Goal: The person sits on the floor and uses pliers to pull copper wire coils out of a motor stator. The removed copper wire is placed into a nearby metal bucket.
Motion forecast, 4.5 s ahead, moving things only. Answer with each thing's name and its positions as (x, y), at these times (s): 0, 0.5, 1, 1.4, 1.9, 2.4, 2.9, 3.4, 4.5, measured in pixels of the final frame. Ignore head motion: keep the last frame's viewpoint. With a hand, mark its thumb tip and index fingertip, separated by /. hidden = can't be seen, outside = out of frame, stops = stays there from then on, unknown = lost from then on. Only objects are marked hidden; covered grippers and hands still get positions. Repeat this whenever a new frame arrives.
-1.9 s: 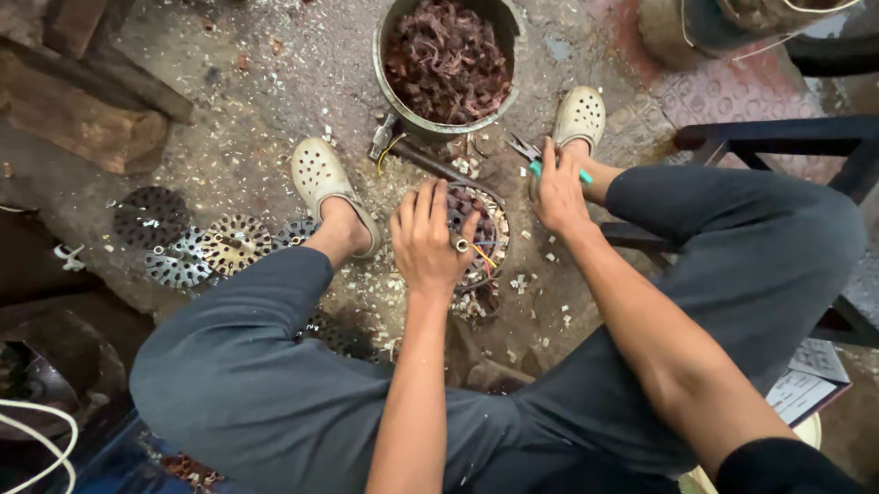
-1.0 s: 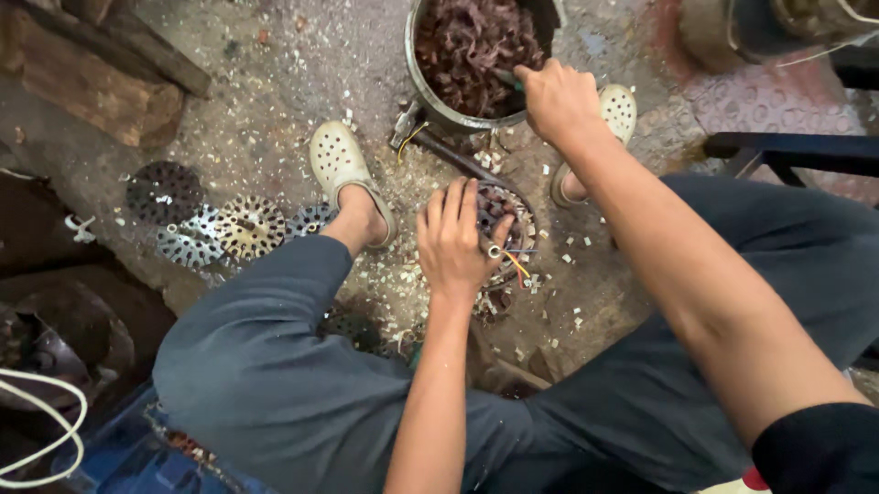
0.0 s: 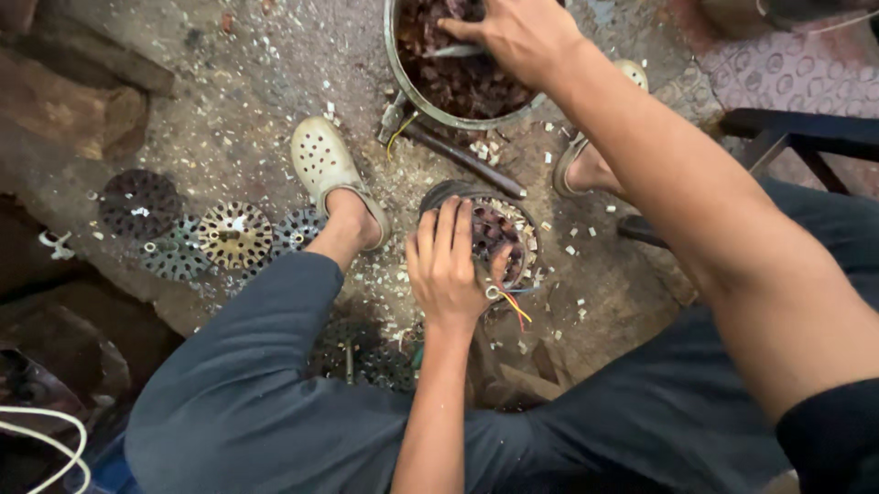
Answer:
teal-handled needle-nose pliers: (481, 49) (470, 47) (556, 45) (581, 315) (553, 373) (556, 357) (534, 352) (514, 303) (564, 310)
round motor stator with copper coils and yellow lead: (483, 244) (481, 239) (485, 248) (477, 261) (471, 282) (480, 273) (479, 272) (481, 275) (478, 268)
left hand: (510, 241)/(461, 201) (513, 239)/(462, 196) (506, 235)/(458, 200) (494, 242)/(448, 207) (496, 257)/(449, 211) (511, 264)/(458, 207) (506, 263)/(457, 215) (505, 253)/(456, 208) (494, 239)/(457, 200)
right hand: (495, 35)/(436, 17) (486, 29)/(444, 20) (506, 52)/(519, 30) (570, 316)/(552, 294) (555, 431)/(526, 365) (553, 398)/(538, 352) (550, 392)/(534, 341) (501, 313)/(511, 301) (577, 331)/(580, 294)

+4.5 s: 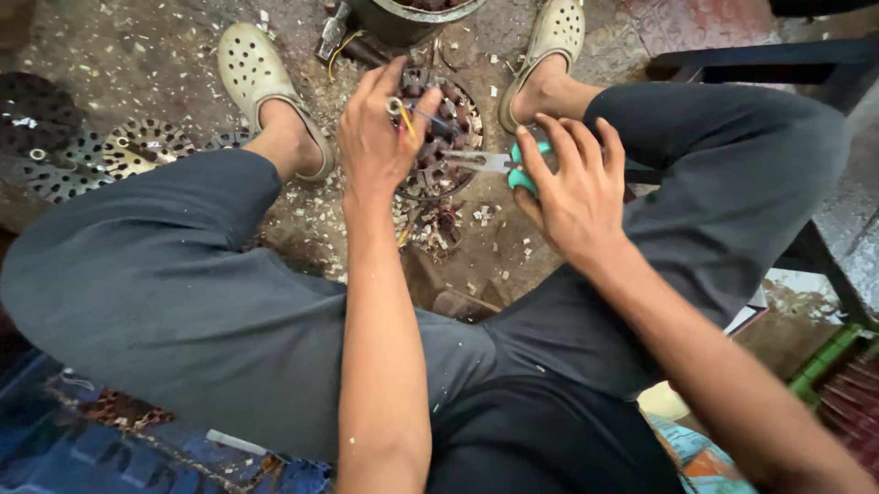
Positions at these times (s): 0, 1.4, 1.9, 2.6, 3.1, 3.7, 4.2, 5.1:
teal-handled needle-nose pliers: (511, 163) (500, 147) (494, 218) outside (525, 17) (506, 197) (515, 192) (475, 232)
small clump of copper wire: hidden hidden (458, 156) outside hidden hidden hidden hidden
left hand: (439, 91)/(399, 57) (462, 93)/(394, 68) (433, 81)/(386, 54) (455, 102)/(399, 59) (439, 97)/(390, 59) (431, 106)/(393, 69) (436, 104)/(396, 65) (457, 121)/(379, 60)
right hand: (524, 192)/(525, 136) (526, 168)/(511, 135) (505, 201)/(472, 224) outside (541, 58)/(544, 31) (526, 224)/(513, 184) (520, 214)/(517, 176) (485, 264)/(464, 192)

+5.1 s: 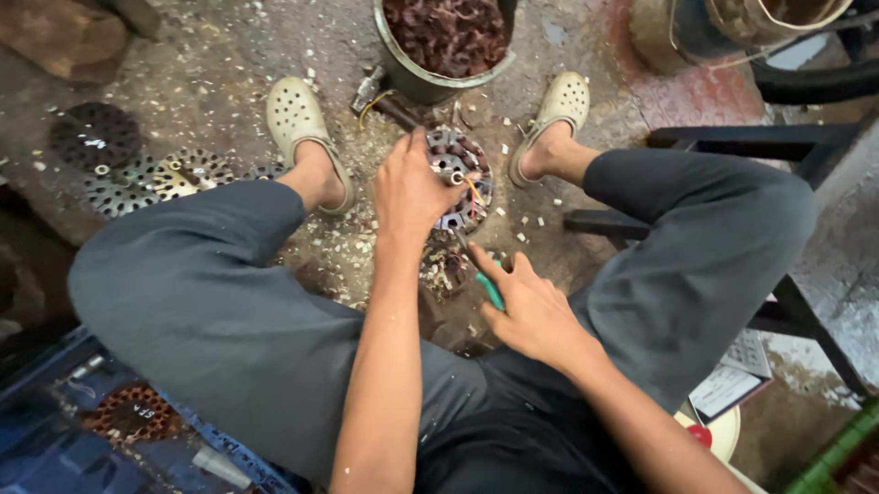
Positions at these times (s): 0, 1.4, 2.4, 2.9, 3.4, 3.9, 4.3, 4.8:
teal-handled needle-nose pliers: (482, 279) (466, 281) (471, 267) (485, 270) (467, 281) (533, 264) (483, 290) (536, 284)
round motor stator with copper coils and yellow lead: (448, 178) (453, 188) (456, 192) (455, 182) (457, 181) (451, 184) (449, 180) (466, 209)
left hand: (476, 180)/(414, 124) (481, 185)/(443, 119) (485, 181)/(437, 133) (484, 179)/(435, 133) (484, 171)/(433, 126) (474, 172)/(425, 127) (475, 167)/(430, 120) (488, 196)/(488, 138)
right hand: (489, 308)/(476, 241) (457, 304)/(467, 237) (466, 257)/(467, 245) (481, 261)/(482, 254) (453, 297)/(471, 247) (493, 288)/(539, 238) (471, 319)/(490, 257) (522, 301)/(546, 247)

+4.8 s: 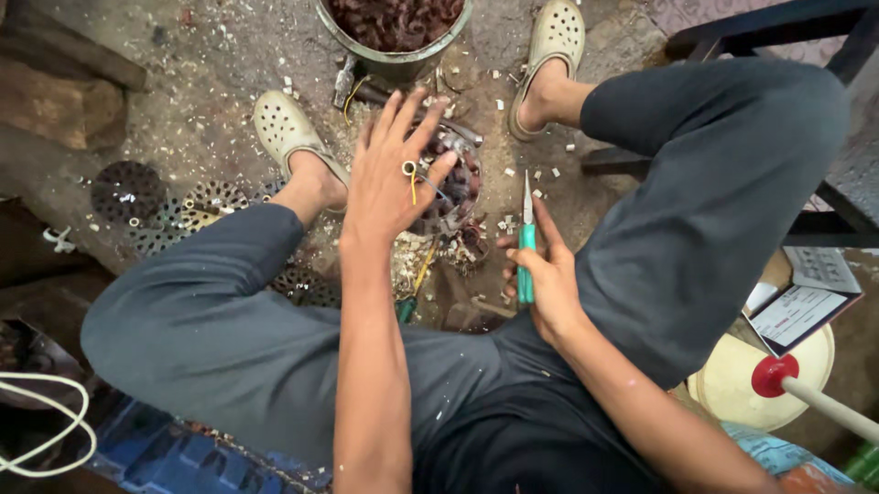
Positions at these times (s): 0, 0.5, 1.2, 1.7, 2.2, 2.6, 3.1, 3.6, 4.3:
teal-handled needle-nose pliers: (527, 239) (519, 227) (484, 198) (463, 209) (467, 189) (464, 180) (452, 205) (449, 193) (470, 165)
round motor stator with copper coils and yellow lead: (433, 181) (435, 167) (394, 139) stops
left hand: (453, 162)/(435, 103) (463, 162)/(398, 112) (418, 127)/(356, 86) (412, 120)/(353, 78) (413, 117)/(351, 78) (412, 119)/(347, 77) (413, 121)/(358, 75) stops
right hand: (515, 260)/(533, 199) (498, 257)/(494, 227) (478, 224)/(467, 200) (483, 237)/(461, 190) (483, 208)/(469, 177) (481, 199)/(474, 173) (448, 231)/(451, 231) (455, 218)/(467, 201) (480, 188)/(485, 147)

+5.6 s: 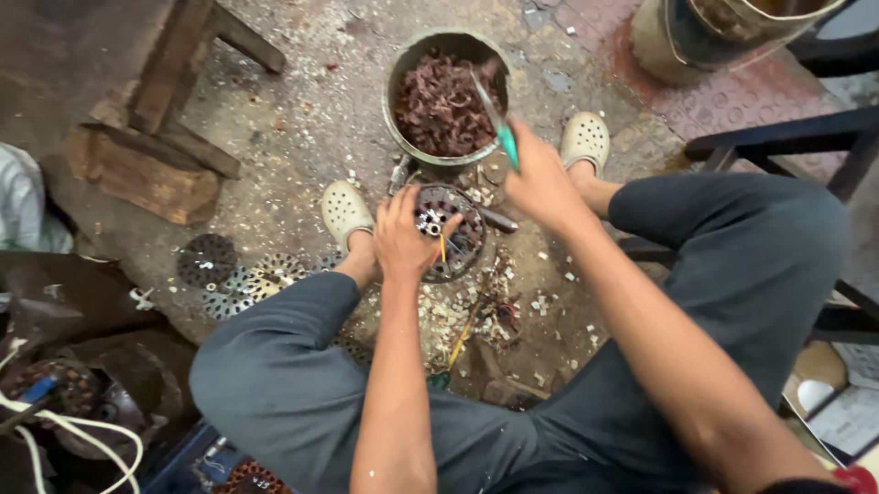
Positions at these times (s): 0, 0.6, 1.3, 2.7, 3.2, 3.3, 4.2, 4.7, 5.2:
teal-handled needle-nose pliers: (500, 126) (502, 153) (517, 214) (523, 266) (511, 259) (511, 264) (515, 272) (517, 272) (514, 265)
left hand: (459, 217)/(415, 185) (460, 215)/(415, 185) (459, 214)/(416, 181) (472, 224)/(438, 176) stops
right hand: (519, 170)/(516, 123) (517, 189)/(521, 137) (531, 241)/(519, 218) (537, 287)/(521, 258) (517, 273)/(506, 252) (516, 277)/(518, 267) (519, 312)/(484, 300) (539, 300)/(537, 260) (531, 268)/(502, 275)

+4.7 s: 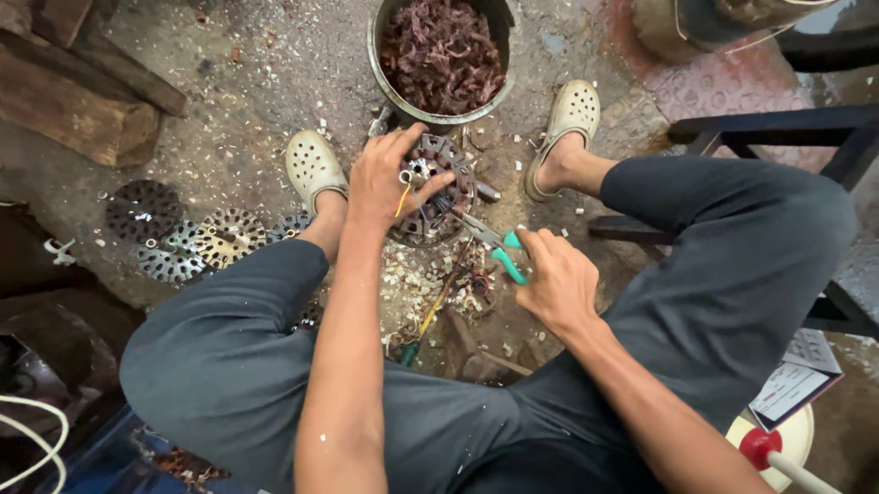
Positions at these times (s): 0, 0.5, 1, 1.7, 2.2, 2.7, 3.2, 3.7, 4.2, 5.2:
teal-handled needle-nose pliers: (497, 244) (496, 237) (485, 259) (525, 72) (516, 250) (496, 264) (511, 249) (507, 276) (477, 259) (460, 271)
small clump of copper wire: hidden hidden (446, 223) (479, 46) hidden hidden hidden hidden hidden hidden
left hand: (452, 176)/(419, 122) (455, 183)/(419, 127) (459, 182)/(419, 126) (458, 180)/(415, 129) (453, 168)/(399, 123) (458, 178)/(406, 134) stops
right hand: (517, 275)/(519, 233) (515, 242)/(481, 247) (494, 299)/(502, 276) (534, 105)/(545, 57) (528, 284)/(501, 254) (495, 278)/(494, 278) (509, 261)/(513, 272) (520, 301)/(511, 249) (486, 291)/(471, 230) (459, 290)/(453, 233)

